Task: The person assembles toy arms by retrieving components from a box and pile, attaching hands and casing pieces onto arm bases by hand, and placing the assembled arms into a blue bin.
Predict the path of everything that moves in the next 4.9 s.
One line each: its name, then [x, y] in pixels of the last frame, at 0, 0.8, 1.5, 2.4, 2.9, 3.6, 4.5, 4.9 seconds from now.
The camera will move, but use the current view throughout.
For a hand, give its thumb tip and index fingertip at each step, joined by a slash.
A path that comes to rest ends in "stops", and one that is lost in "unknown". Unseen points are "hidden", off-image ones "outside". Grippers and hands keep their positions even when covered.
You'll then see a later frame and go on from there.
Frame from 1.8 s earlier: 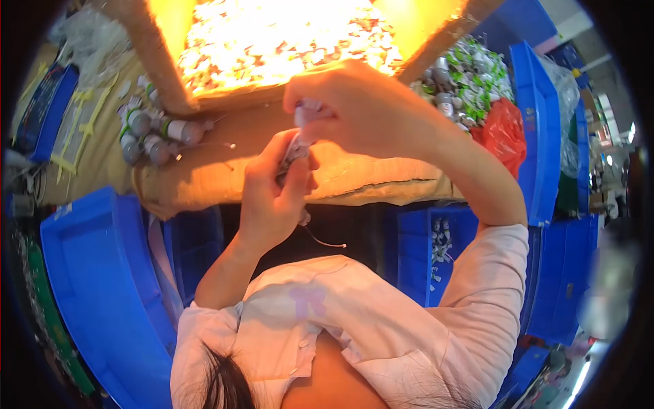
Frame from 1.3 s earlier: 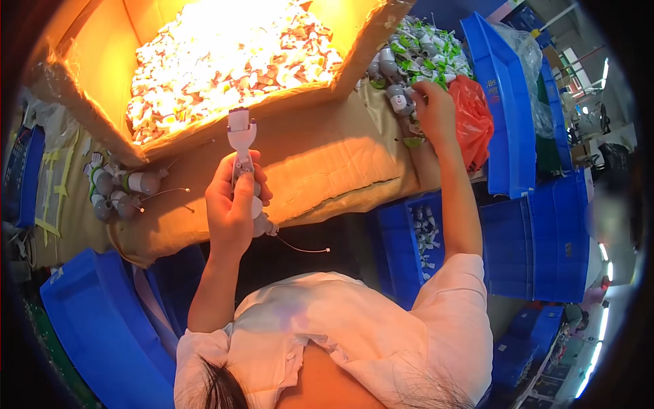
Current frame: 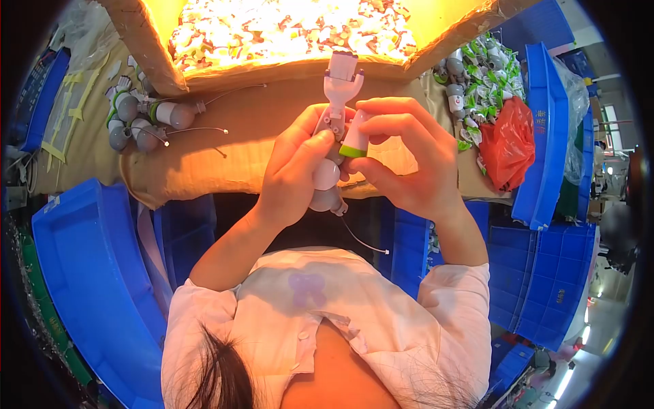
grey and white toy arm with cord: [329, 158] [331, 165] [353, 162] [222, 106] [225, 117] stops
grey and white toy arm with cord: hidden hidden hidden [492, 52] [476, 114] [380, 155] [344, 201] [344, 191]
white and purple toy hand: [342, 78] [372, 112] [390, 158] [274, 98] stops
white and green casing piece: [356, 135] [336, 162] hidden hidden [243, 107] stops
left hand: [326, 120]/[351, 118] [355, 160]/[351, 143] [372, 172]/[361, 158] [264, 113]/[256, 91] [398, 114]/[401, 101] [350, 113]/[374, 101] [355, 163]/[375, 149] [357, 168]/[371, 153]
right hand: [356, 164]/[369, 127] [387, 152]/[399, 111] [406, 153]/[399, 157] [486, 50]/[502, 56] [480, 123]/[479, 113] [409, 142]/[373, 144] [368, 169]/[364, 157] [361, 147]/[367, 142]

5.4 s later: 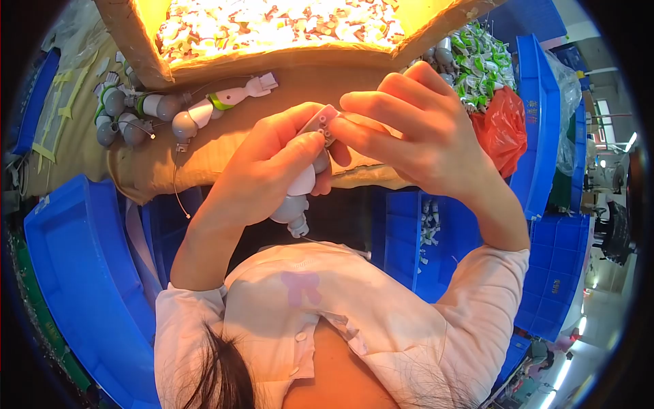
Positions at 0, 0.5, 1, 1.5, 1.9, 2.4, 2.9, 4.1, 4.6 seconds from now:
grey and white toy arm with cord: [305, 174] [271, 141] [238, 143] [247, 155] [305, 175] [329, 171] [320, 158] [317, 166] [298, 163]
white and purple toy hand: hidden hidden hidden [289, 41] [364, 90] [373, 103] [333, 87] [328, 84] [298, 75]
white and green casing piece: hidden hidden hidden hidden hidden hidden hidden [471, 78] [339, 136]
left hand: [326, 127]/[344, 138] [283, 102]/[298, 104] [242, 111]/[260, 108] [248, 113]/[273, 101] [318, 144]/[334, 131] [343, 152]/[354, 141] [331, 132]/[340, 122] [322, 136]/[340, 125] [280, 116]/[321, 117]
right hand: [372, 143]/[353, 126] [291, 40]/[276, 36] outside [283, 58]/[269, 56] [341, 105]/[334, 96] [363, 112]/[358, 98] [375, 102]/[372, 69] [472, 77]/[479, 77] [342, 163]/[338, 130]

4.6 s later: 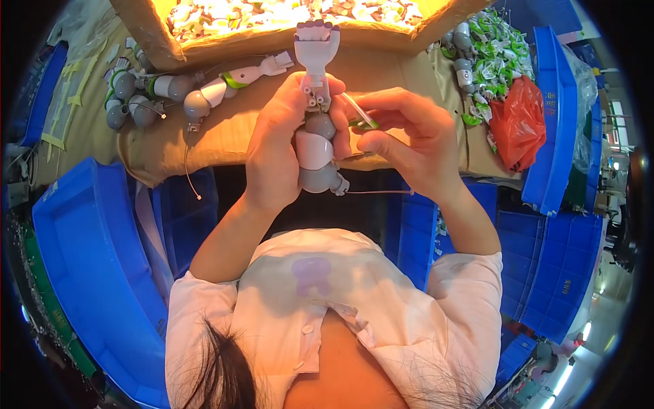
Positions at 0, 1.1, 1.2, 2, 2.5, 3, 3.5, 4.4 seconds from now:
grey and white toy arm with cord: [222, 87] [222, 87] [222, 87] [222, 87] [222, 87] [222, 87] [211, 83] [40, 205]
grey and white toy arm with cord: [316, 138] [339, 148] [338, 149] [333, 139] [342, 203] [339, 206] [225, 88] [45, 240]
white and purple toy hand: [316, 46] [347, 58] [344, 58] [359, 87] [416, 201] [391, 188] [275, 54] hidden
white and green casing piece: [359, 112] [340, 120] [340, 121] [335, 135] [348, 206] hidden hidden hidden
left hand: [296, 88]/[340, 91] [291, 106]/[358, 96] [290, 109]/[357, 97] [360, 134]/[353, 120] [371, 220]/[372, 205] [371, 203]/[356, 231] [250, 88]/[247, 73] [25, 217]/[28, 212]
right hand: [361, 140]/[358, 106] [354, 145]/[355, 105] [352, 143]/[353, 107] [373, 153]/[377, 106] [423, 224]/[391, 179] [401, 202]/[416, 205] [361, 110]/[359, 62] [222, 148]/[178, 122]

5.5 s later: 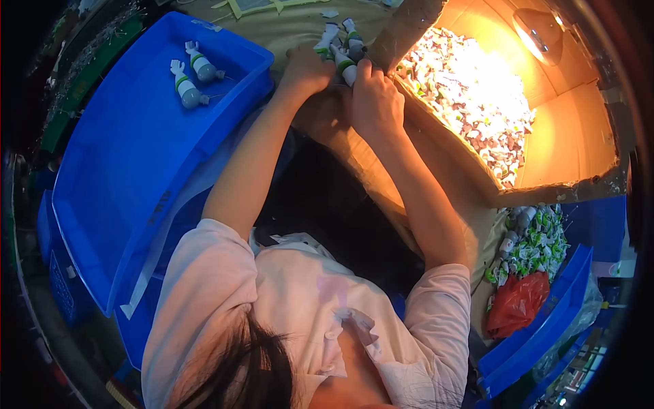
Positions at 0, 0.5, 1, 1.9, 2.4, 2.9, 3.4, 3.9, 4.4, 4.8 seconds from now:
grey and white toy arm with cord: hidden hidden hidden hidden hidden [547, 231] [531, 217] [548, 264] [497, 277] [485, 227]
bunch of assembled toy arms: [338, 58] [345, 69] [348, 72] [166, 110] [176, 97] stops
assembled white and green toy arm: [354, 40] [354, 40] hidden hidden [208, 18] hidden hidden hidden hidden hidden
left hand: [331, 69]/[311, 57] [349, 78]/[338, 67] [348, 89]/[329, 74] [149, 90]/[119, 103] [271, 132]/[271, 100] [383, 182]/[396, 176] [468, 239]/[472, 243] [465, 226]/[476, 219] [473, 202]/[480, 209] [472, 172]/[490, 188]
right hand: [346, 89]/[367, 70] [354, 106]/[379, 89] [351, 117]/[364, 90] [311, 20]/[322, 12] [221, 41]/[226, 17] [415, 138]/[425, 125] [523, 208]/[540, 211] [541, 257]/[553, 251] [455, 249]/[469, 242] [451, 227]/[466, 223]

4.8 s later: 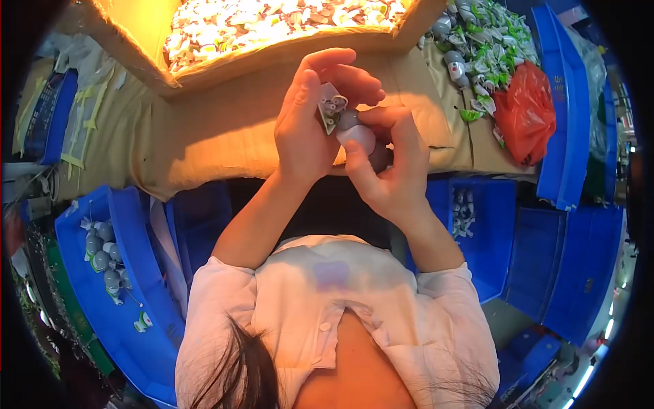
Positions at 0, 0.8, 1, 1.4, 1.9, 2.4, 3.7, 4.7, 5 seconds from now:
grey and white toy arm with cord: [356, 138] [246, 128] [258, 122] [258, 164] [246, 164] [213, 146] [221, 99] [210, 121] [210, 137]
left hand: [302, 71]/[350, 56] [230, 80]/[266, 48] [284, 101]/[290, 73] [295, 125]/[317, 110] [285, 122]/[308, 116] [267, 110]/[282, 113] [258, 92]/[281, 88] [255, 91]/[272, 87] [249, 96]/[268, 88]
right hand: [356, 140]/[367, 119] [292, 132]/[297, 110] [295, 129]/[292, 107] [301, 118]/[291, 108] [297, 104]/[301, 98] [304, 98]/[282, 96] [182, 7]/outside outside outside

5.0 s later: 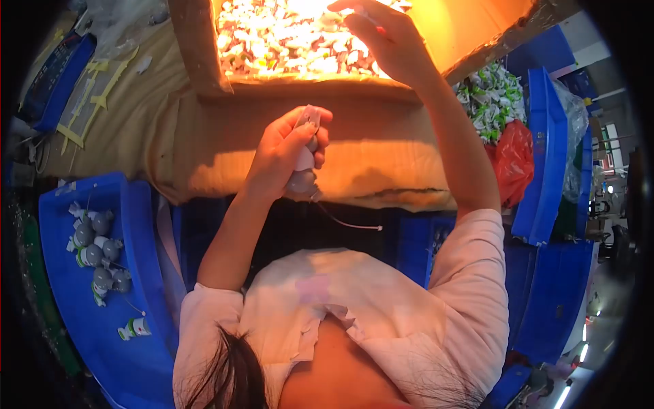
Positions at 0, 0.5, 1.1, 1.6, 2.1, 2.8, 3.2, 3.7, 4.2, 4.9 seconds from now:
grey and white toy arm with cord: [304, 155] [346, 182] [360, 172] [381, 172] [386, 173] [358, 171] [352, 164] [363, 193] [339, 173] [240, 116]
white and purple toy hand: hidden [384, 136] [390, 111] [404, 115] [404, 109] [368, 104] [368, 107] [422, 181] [380, 141] [228, 92]
white and green casing piece: hidden hidden hidden hidden [421, 150] [365, 152] [351, 148] [360, 190] hidden hidden
left hand: [313, 123]/[328, 120] [351, 150]/[364, 142] [360, 148]/[369, 139] [379, 153]/[387, 144] [388, 148]/[398, 141] [333, 130]/[370, 136] [371, 151]/[368, 141] [382, 199]/[379, 185] [353, 160]/[348, 172] [324, 134]/[298, 93]
right hand: [352, 31]/[342, 17] [374, 121]/[345, 105] [369, 120]/[358, 80] [465, 99]/[466, 93] [435, 135]/[420, 133] [369, 173]/[379, 145] [372, 166]/[372, 145] [426, 163]/[406, 139] [420, 158]/[425, 129] [501, 127]/[493, 98]

